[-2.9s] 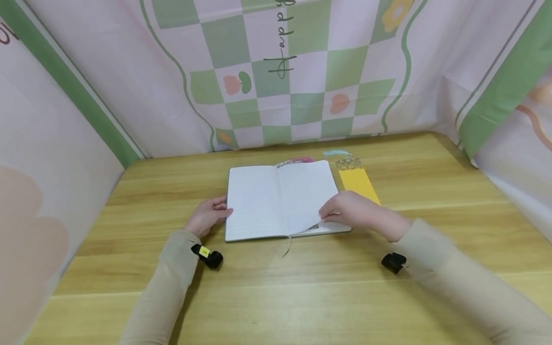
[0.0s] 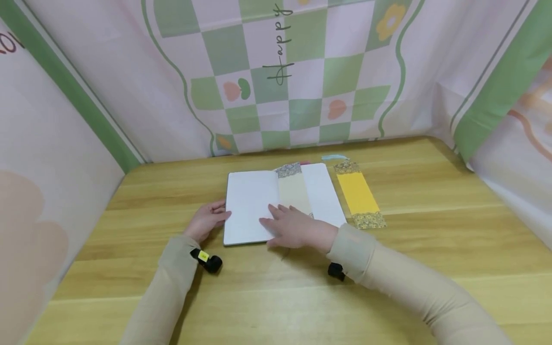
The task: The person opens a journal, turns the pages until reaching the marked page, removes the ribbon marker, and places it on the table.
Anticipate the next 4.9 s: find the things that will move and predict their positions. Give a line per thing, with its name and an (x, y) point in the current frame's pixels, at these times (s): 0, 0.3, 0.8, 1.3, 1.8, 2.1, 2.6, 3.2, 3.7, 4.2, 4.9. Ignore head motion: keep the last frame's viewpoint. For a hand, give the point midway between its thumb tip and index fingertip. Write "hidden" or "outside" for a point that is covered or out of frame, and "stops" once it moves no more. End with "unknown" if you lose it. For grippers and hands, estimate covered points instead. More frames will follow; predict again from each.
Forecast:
cream bookmark with silver patterned ends: (295, 195) (295, 195) (295, 195) (295, 195) (294, 197) (293, 198) (293, 199) (306, 201) (332, 183) (373, 167) (390, 184)
right hand: (274, 232) (281, 212) (316, 179) (322, 186) (313, 190) (314, 190) (315, 190) (327, 190) (354, 175) (395, 162) (411, 178)

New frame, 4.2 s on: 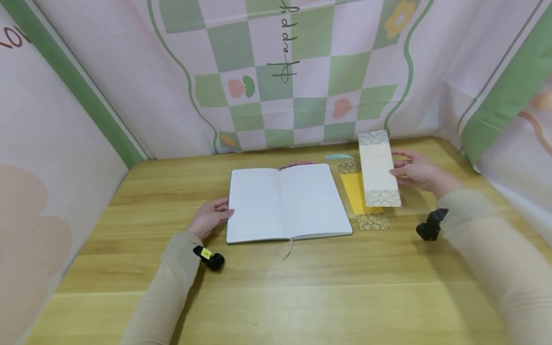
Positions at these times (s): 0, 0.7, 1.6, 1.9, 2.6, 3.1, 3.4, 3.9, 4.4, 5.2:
cream bookmark with silver patterned ends: (379, 169) (396, 185) (392, 189) stops
right hand: (400, 163) (416, 179) (419, 178) (402, 176) (360, 190) (336, 199) (322, 211) (312, 227) (314, 230) (318, 233)

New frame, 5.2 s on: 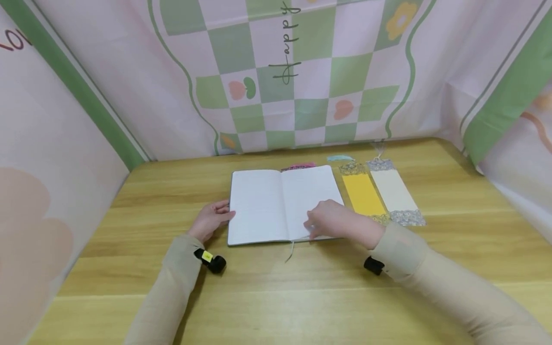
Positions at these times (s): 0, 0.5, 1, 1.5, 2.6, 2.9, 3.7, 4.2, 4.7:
right hand: (319, 234) (330, 230) (314, 236) (311, 238) (325, 228) (333, 213) (319, 192) (307, 193) (312, 191)

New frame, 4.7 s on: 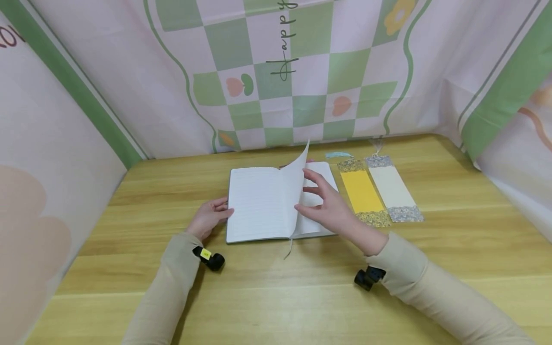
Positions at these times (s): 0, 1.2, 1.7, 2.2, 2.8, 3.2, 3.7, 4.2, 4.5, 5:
right hand: (310, 188) (331, 191) (330, 222) (328, 184) (316, 177) (317, 177) (327, 167) (301, 175) (281, 210) (277, 228)

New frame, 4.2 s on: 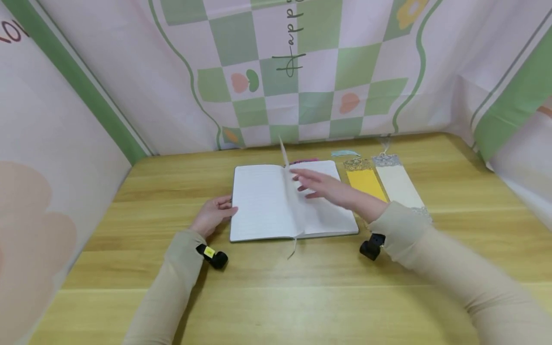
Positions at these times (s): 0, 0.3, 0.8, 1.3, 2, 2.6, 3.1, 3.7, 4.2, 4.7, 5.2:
right hand: (306, 175) (285, 210) (281, 228) (290, 221) (326, 181) (328, 177) (328, 178) (328, 177) (328, 175) (333, 168) (318, 166)

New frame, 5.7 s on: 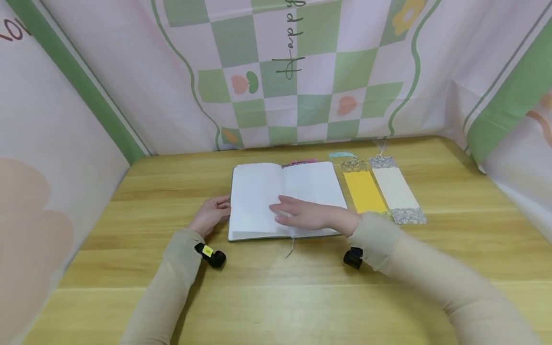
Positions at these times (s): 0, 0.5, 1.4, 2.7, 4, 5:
right hand: (285, 213) (285, 225) (310, 201) (324, 177) (325, 179) (279, 221)

